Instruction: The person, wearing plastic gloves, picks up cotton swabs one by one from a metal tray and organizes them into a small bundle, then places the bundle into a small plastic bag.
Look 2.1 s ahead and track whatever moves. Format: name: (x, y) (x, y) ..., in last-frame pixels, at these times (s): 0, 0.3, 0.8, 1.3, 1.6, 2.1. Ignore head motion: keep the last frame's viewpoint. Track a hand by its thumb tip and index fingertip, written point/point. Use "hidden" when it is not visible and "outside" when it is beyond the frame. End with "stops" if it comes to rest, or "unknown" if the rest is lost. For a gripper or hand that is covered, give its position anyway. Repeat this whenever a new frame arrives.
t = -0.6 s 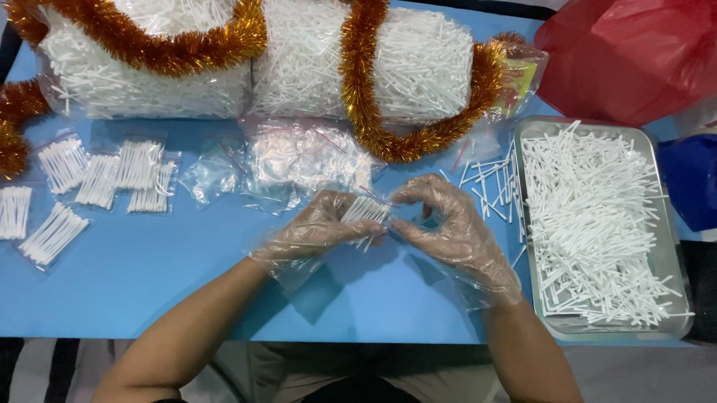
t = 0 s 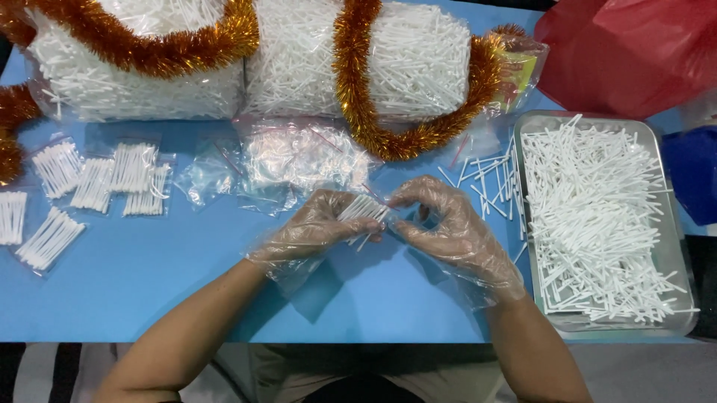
left hand: (394, 228)/(386, 224) (392, 228)/(386, 227) (390, 224)/(388, 211) (392, 236)/(385, 231) (395, 238)/(383, 238) (388, 215)/(383, 222)
right hand: (397, 226)/(389, 203) (393, 229)/(386, 206) (390, 230)/(387, 219) (391, 229)/(385, 214) (386, 232)/(374, 207) (387, 215)/(393, 208)

